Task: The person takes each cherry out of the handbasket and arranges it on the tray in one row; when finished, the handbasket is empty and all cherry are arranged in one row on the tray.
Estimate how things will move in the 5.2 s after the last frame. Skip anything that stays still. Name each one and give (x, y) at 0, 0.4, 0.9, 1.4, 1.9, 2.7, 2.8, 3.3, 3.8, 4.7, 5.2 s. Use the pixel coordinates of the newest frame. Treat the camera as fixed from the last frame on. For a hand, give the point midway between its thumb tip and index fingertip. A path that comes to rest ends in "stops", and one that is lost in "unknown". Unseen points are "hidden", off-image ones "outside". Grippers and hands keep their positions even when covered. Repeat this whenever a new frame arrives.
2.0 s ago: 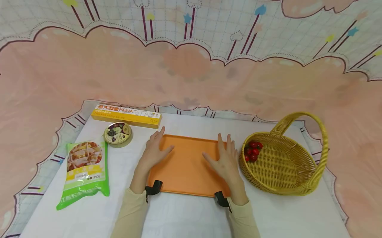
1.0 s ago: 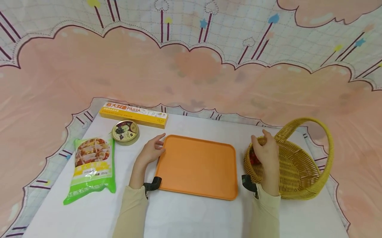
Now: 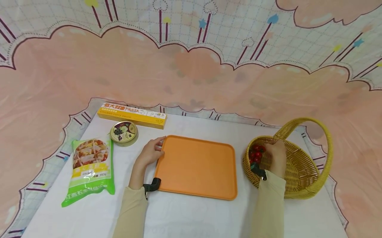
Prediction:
red cherry: (261, 149) (260, 149) (254, 152) (250, 140) (194, 144) (174, 151) stops
right hand: (260, 147) (255, 148) (253, 150) (246, 137) (191, 143) (171, 148) (171, 148) (180, 144) (218, 128) (262, 140) (258, 153)

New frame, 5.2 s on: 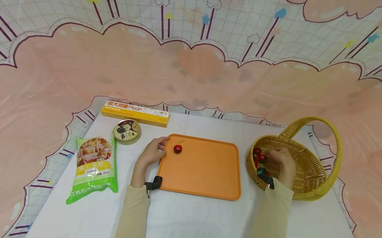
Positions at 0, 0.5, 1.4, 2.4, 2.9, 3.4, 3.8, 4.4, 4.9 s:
dark red cherry: (262, 158) (262, 158) (268, 144) (195, 146) (188, 150) stops
right hand: (263, 153) (260, 155) (264, 141) (192, 144) (185, 149) (184, 149) (184, 149) (209, 136) (263, 137)

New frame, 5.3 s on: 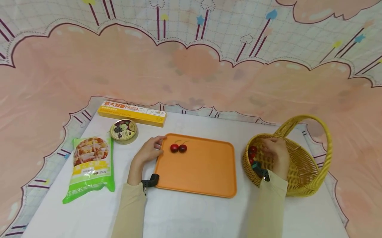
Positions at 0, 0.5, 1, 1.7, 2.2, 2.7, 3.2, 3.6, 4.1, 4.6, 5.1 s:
red cherry: (252, 149) (252, 150) (254, 148) (253, 139) (206, 144) (192, 149) stops
right hand: (259, 140) (248, 148) (250, 145) (249, 137) (204, 142) (188, 147) (189, 145) (200, 141) (223, 133) (240, 129) (259, 133)

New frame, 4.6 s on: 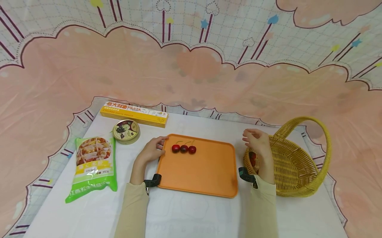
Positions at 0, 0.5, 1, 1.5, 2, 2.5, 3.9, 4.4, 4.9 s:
red cherry: (252, 155) (252, 155) (252, 155) (252, 155) (252, 156) (252, 155) (253, 158) (253, 156) (260, 148)
right hand: (241, 130) (260, 134) (257, 145) (248, 150) (247, 152) (246, 151) (248, 158) (248, 155) (254, 146)

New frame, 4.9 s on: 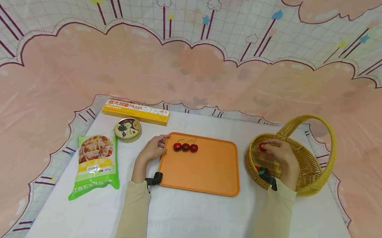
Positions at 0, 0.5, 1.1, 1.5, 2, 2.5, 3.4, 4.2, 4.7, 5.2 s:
red cherry: (263, 147) (267, 143) (247, 138) (231, 138) (212, 146) (202, 149) stops
right hand: (256, 145) (262, 139) (244, 135) (227, 136) (208, 145) (199, 148) (201, 147) (221, 137) (258, 133) (267, 141)

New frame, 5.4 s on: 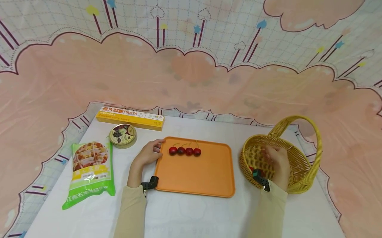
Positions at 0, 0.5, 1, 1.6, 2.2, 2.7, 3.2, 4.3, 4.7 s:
red cherry: (260, 173) (260, 173) (260, 173) (253, 162) (250, 159) (251, 149) (234, 138) (205, 153) (204, 153)
right hand: (260, 147) (259, 154) (254, 154) (244, 155) (241, 156) (245, 148) (232, 136) (203, 150) (203, 150)

